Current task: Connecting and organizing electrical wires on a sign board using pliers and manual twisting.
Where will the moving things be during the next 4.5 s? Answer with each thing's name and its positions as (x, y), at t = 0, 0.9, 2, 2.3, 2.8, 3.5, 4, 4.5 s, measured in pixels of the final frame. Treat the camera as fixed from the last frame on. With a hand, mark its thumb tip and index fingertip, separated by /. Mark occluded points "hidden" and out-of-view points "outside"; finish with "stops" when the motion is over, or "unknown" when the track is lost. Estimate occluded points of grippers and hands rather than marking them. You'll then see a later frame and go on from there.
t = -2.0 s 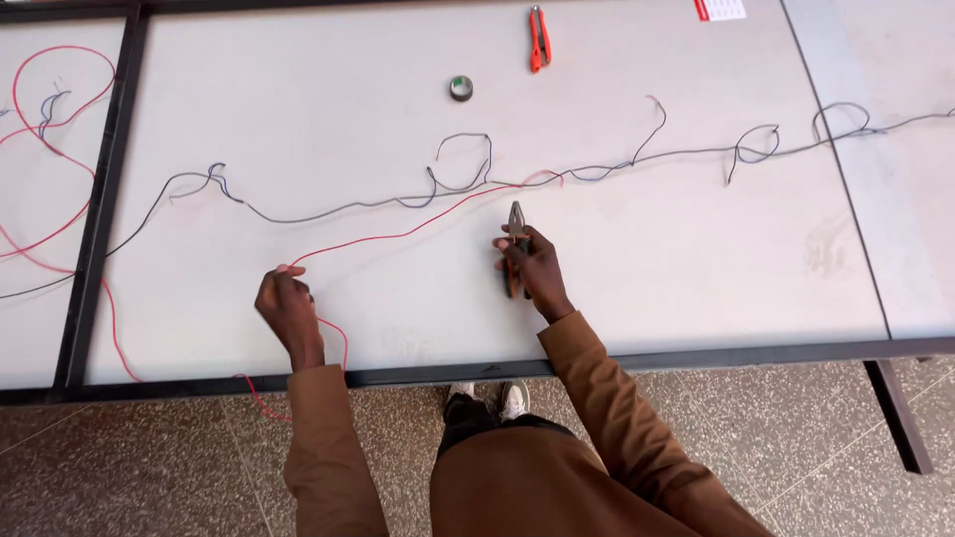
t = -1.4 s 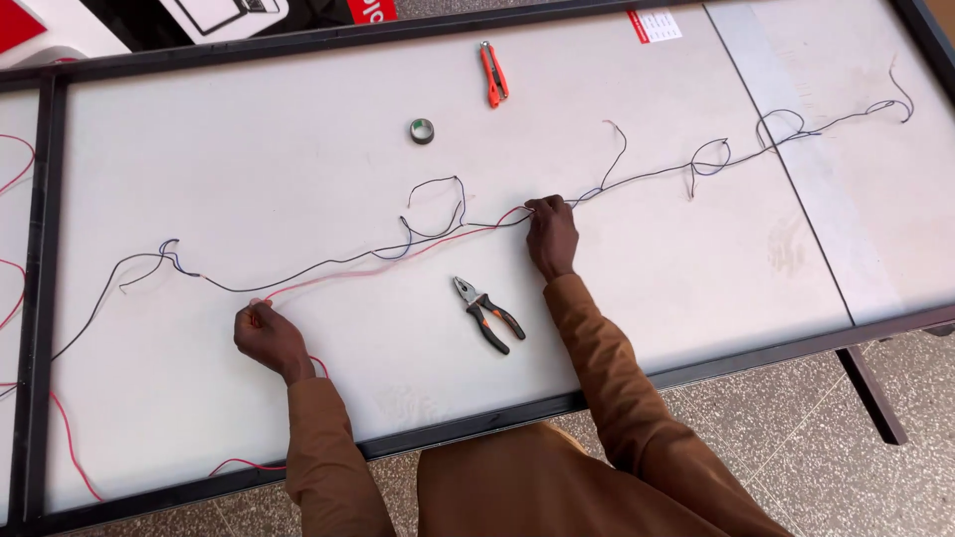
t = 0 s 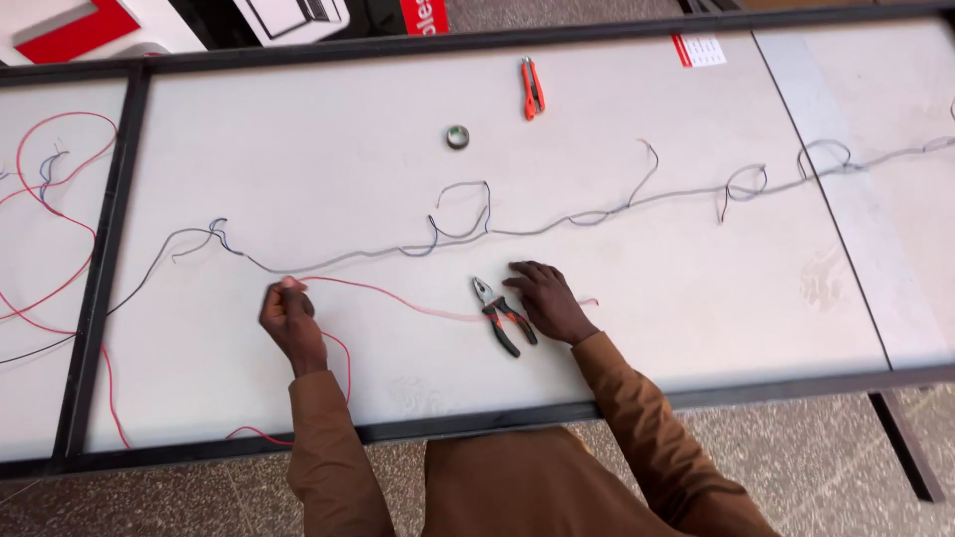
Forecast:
long red wire: (301, 280) (421, 390) (145, 411) (155, 431) (132, 404) (60, 441) outside outside
left hand: (287, 281)/(306, 292) (392, 340)/(380, 320) (26, 334)/outside (83, 324)/(63, 308) (5, 386)/(32, 379) outside outside outside
right hand: (525, 300)/(506, 284) (492, 291)/(481, 289) (199, 371)/(182, 386) (213, 370)/(191, 387) (225, 340)/(211, 346) (138, 366)/(117, 341) (33, 381)/outside (46, 369)/(36, 368)

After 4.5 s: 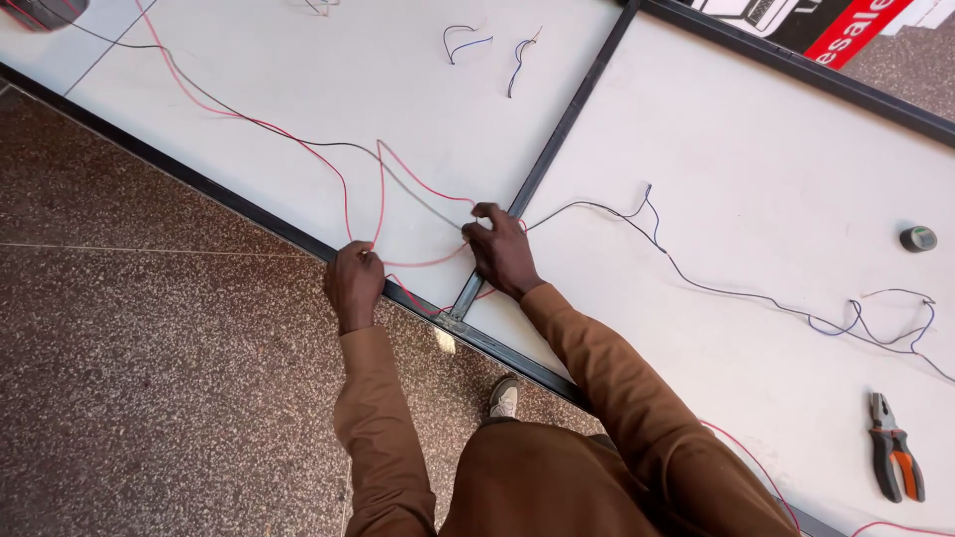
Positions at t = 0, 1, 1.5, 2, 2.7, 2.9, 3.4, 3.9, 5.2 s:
long red wire: (406, 264) (427, 192) (435, 200) (334, 243) (529, 263) (511, 269) (660, 311) (760, 392) (874, 325)
left hand: (364, 256)/(371, 247) (392, 194)/(388, 162) (440, 233)/(445, 219) (338, 233)/(381, 237) (453, 186)/(448, 180) (610, 273)/(627, 256) (586, 248)/(577, 250) (898, 458)/(902, 444) (919, 430)/(929, 427)
right hand: (470, 239)/(465, 234) (458, 232)/(440, 220) (457, 217)/(451, 207) (462, 180)/(460, 165) (610, 298)/(606, 258) (611, 314)/(610, 275) (778, 400)/(771, 393) (874, 453)/(871, 453) outside

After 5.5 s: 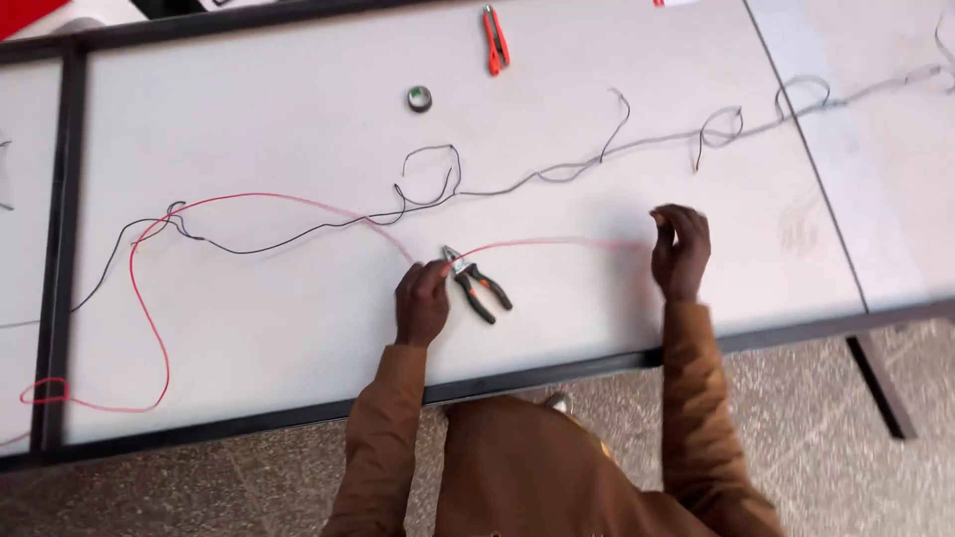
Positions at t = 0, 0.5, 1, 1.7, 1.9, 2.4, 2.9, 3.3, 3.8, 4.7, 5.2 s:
pliers with black and orange handles: (473, 280) (460, 279) (620, 286) (909, 317) (930, 312) outside outside outside outside outside outside
long red wire: (351, 215) (362, 232) (463, 244) (668, 300) (768, 292) (841, 255) (895, 242) (929, 178) (942, 154) (823, 168) (816, 161)
left hand: (446, 270)/(451, 266) (441, 290)/(444, 280) (498, 289)/(508, 287) (706, 298)/(713, 284) (857, 319)/(851, 308) (953, 284)/outside outside outside outside outside outside
right hand: (660, 211)/(653, 212) (455, 338)/(457, 283) (619, 305)/(606, 267) (908, 310)/(890, 295) (921, 311)/(908, 290) outside outside outside outside outside outside

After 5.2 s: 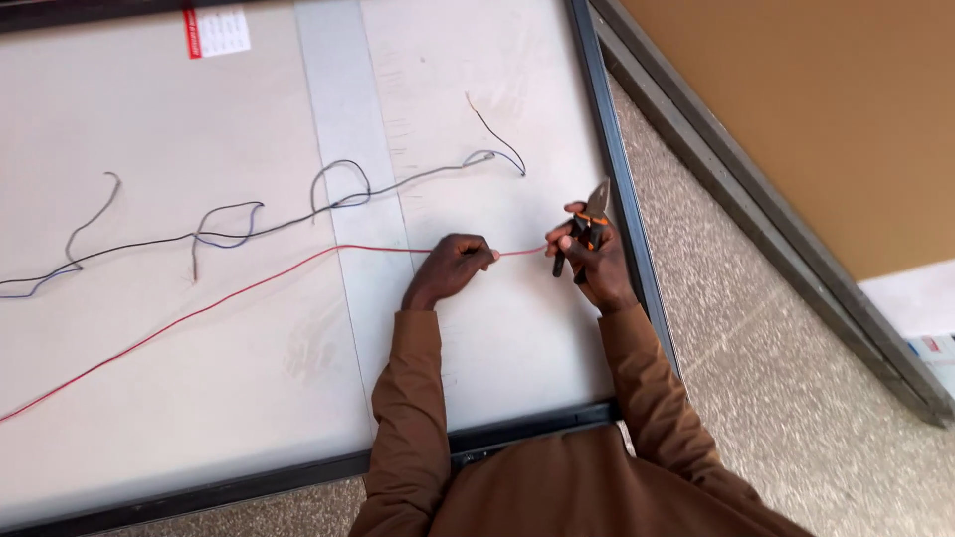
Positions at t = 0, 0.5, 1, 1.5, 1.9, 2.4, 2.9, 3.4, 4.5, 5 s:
pliers with black and orange handles: (585, 228) (570, 232) (542, 237) (450, 287) (417, 300) (392, 327) (381, 353) (384, 350) (398, 308) (406, 304)
long red wire: (266, 280) (259, 287) (241, 382) (204, 394) (156, 378) (138, 390) (124, 398) (115, 387) (137, 336) (147, 332)
left hand: (493, 256)/(487, 271) (519, 256)/(531, 242) (482, 231)/(495, 225) (422, 232)/(427, 231) (381, 275)/(384, 277) (349, 313)/(350, 319) (333, 341)/(329, 343) (319, 346)/(343, 336) (347, 304)/(372, 307) (355, 298)/(378, 301)
right hand: (560, 238)/(568, 207) (541, 242)/(549, 214) (526, 239)/(520, 218) (432, 302)/(414, 279) (397, 316)/(380, 301) (375, 341)/(365, 336) (369, 371)/(352, 360) (377, 367)/(358, 360) (401, 334)/(383, 315) (402, 328)/(391, 307)

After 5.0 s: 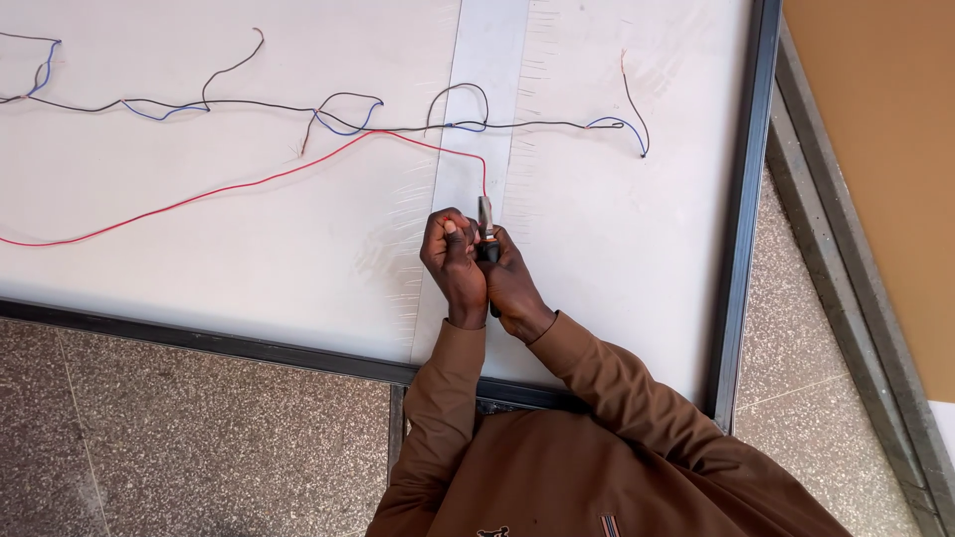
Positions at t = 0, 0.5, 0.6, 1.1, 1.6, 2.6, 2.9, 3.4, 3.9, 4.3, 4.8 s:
pliers with black and orange handles: (486, 243) (495, 233) (496, 236) (499, 238) (511, 239) (604, 275) (604, 271) (604, 296) stops
long red wire: (261, 182) (268, 179) (273, 180) (272, 175) (277, 173) (359, 172) (368, 182) (298, 210) (259, 240) (275, 248) (273, 248)
left hand: (449, 217)/(469, 228) (449, 210)/(465, 220) (447, 210)/(463, 219) (459, 213)/(476, 223) (465, 209)/(481, 218) (549, 196)/(557, 197) (572, 196)/(574, 213) (595, 215)/(609, 208) (580, 196)/(591, 192) (569, 189)/(596, 218) (580, 202)/(613, 211)
right hand: (474, 265)/(471, 241) (489, 271)/(473, 234) (490, 269)/(471, 234) (485, 263)/(478, 238) (493, 263)/(485, 234) (580, 297)/(582, 260) (580, 295)/(584, 260) (584, 268)/(602, 232) (575, 241)/(566, 253) (585, 229)/(575, 252) (583, 233)/(582, 255)

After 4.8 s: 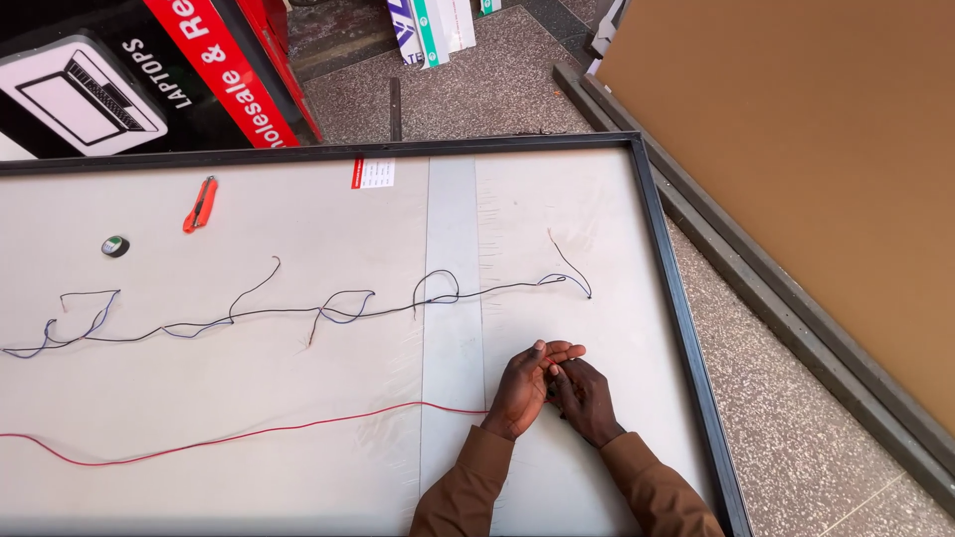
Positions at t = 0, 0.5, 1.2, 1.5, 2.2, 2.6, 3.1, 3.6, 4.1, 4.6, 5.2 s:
long red wire: (284, 428) (280, 429) (329, 422) (337, 444) (374, 424) (359, 379) (341, 377) (332, 376) (341, 382) (350, 382) (366, 370)
left hand: (540, 342)/(570, 344) (541, 344)/(564, 341) (532, 331)/(549, 340) (525, 333)/(542, 338) (565, 350)/(570, 341) (551, 342)/(558, 336) (552, 295)/(553, 293) (559, 298)/(563, 298) (563, 310)/(570, 310) (590, 329)/(595, 327) (597, 354)/(605, 350)
right hand: (553, 368)/(559, 387) (551, 365)/(555, 385) (553, 364)/(535, 366) (536, 372)/(525, 381) (565, 358)/(554, 347) (592, 312)/(584, 298) (592, 292)/(581, 277) (579, 315)/(580, 293) (592, 347)/(588, 337) (598, 373)/(589, 369) (618, 350)/(611, 348)

